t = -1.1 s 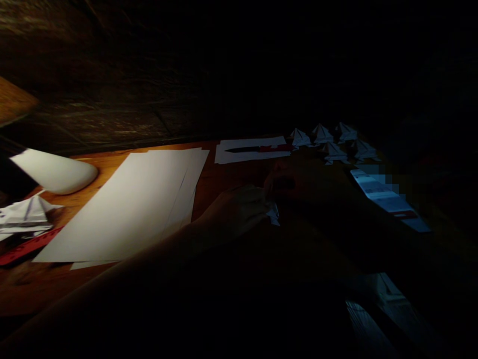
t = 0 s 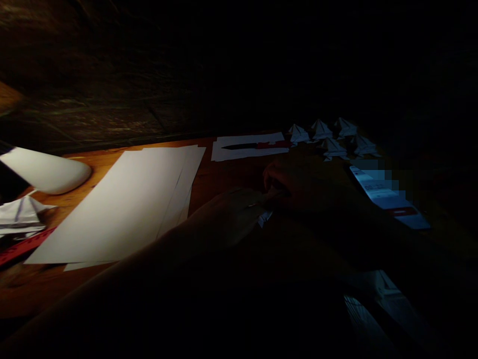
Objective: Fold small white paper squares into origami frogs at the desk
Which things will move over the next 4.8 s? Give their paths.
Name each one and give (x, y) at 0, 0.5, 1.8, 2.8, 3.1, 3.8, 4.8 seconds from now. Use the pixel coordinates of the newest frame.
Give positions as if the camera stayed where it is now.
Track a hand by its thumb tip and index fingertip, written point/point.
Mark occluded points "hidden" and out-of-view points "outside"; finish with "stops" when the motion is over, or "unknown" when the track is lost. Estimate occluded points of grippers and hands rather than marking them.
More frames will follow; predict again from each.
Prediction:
white paper origami frog: (264, 213) (266, 213) (264, 211) (262, 207) (262, 206) (264, 207) (267, 199)
left hand: (258, 217)/(268, 212) (255, 220)/(273, 216) (263, 215)/(265, 217) (262, 222)/(267, 217) (254, 224)/(265, 222) (253, 226)/(263, 220) (261, 238)/(279, 210)
right hand: (268, 202)/(268, 193) (265, 200)/(266, 192) (269, 204)/(272, 202) (265, 204)/(273, 201) (266, 202)/(273, 198) (266, 200)/(269, 193) (269, 188)/(275, 182)

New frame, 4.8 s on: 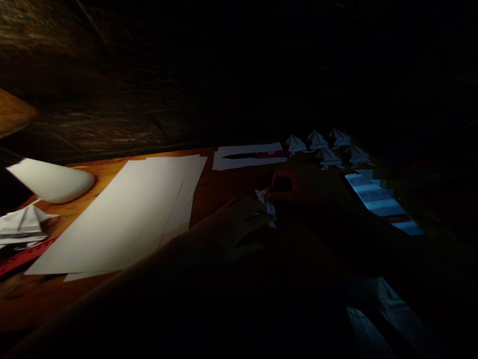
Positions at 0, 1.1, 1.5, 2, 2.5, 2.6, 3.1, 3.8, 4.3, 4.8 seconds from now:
left hand: (261, 246)/(278, 218) (260, 247)/(278, 223) (260, 248)/(278, 224) (258, 248)/(279, 225) (258, 247)/(277, 222) (258, 247)/(278, 222) (264, 245)/(269, 226) (265, 246)/(271, 227) (263, 247)/(273, 224) (260, 247)/(280, 221)
right hand: (269, 196)/(274, 190) (267, 199)/(274, 189) (265, 192)/(273, 188) (271, 186)/(272, 186) (266, 192)/(272, 188) (266, 191)/(272, 189) (264, 187)/(272, 185) (262, 187)/(271, 186) (260, 190)/(270, 187) (265, 188)/(269, 185)

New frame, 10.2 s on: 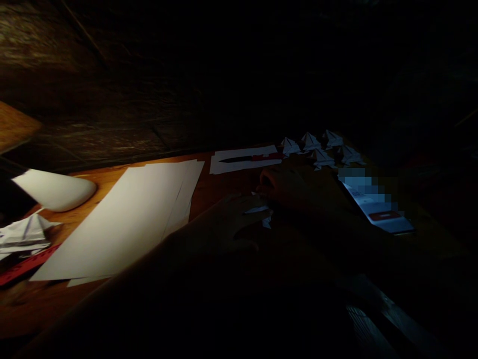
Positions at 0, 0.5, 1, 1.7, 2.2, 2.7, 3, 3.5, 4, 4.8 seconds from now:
white paper origami frog: (262, 209) (262, 210) (261, 210) (260, 209) (258, 210) (251, 197) (247, 189) (246, 189) (246, 198) (252, 208)
right hand: (258, 187)/(264, 186) (257, 187)/(264, 187) (258, 187)/(264, 186) (262, 181)/(266, 186) (263, 178)/(269, 184) (259, 191)/(257, 180) (254, 203)/(253, 202) (252, 203)/(253, 203) (255, 201)/(252, 204) (252, 200)/(258, 199)

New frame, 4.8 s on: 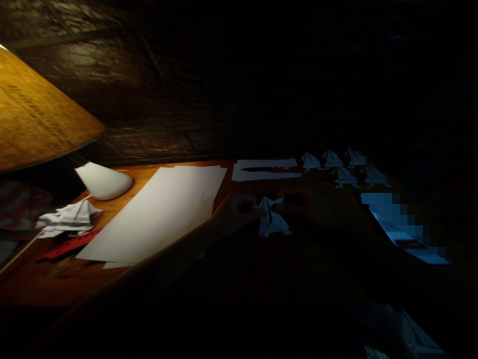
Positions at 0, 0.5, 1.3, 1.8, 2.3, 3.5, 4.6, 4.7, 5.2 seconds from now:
white paper origami frog: (272, 217) (273, 226) (274, 229) (273, 220) (273, 221) (273, 221) (269, 212) stops
left hand: (266, 213)/(255, 217) (269, 221)/(254, 224) (266, 209)/(258, 216) (267, 207)/(256, 215) (267, 211)/(257, 218) (268, 212)/(259, 216) (263, 221)/(268, 215) (263, 220)/(267, 215) (260, 222)/(272, 214)
right hand: (274, 209)/(278, 209) (273, 219)/(281, 219) (272, 216)/(283, 218) (273, 205)/(282, 212) (271, 211)/(280, 214) (271, 213)/(278, 217) (287, 218)/(277, 211) (290, 217)/(279, 212) (288, 218)/(277, 218)

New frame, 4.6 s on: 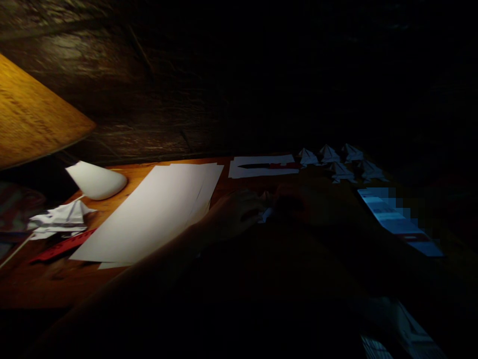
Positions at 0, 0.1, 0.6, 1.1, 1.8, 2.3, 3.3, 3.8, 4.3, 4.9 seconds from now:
right hand: (284, 214)/(274, 208) (287, 213)/(276, 209) (285, 214)/(275, 215) (286, 207)/(277, 210) (278, 212)/(275, 210) (278, 212)/(275, 210) (279, 204)/(276, 206) stops

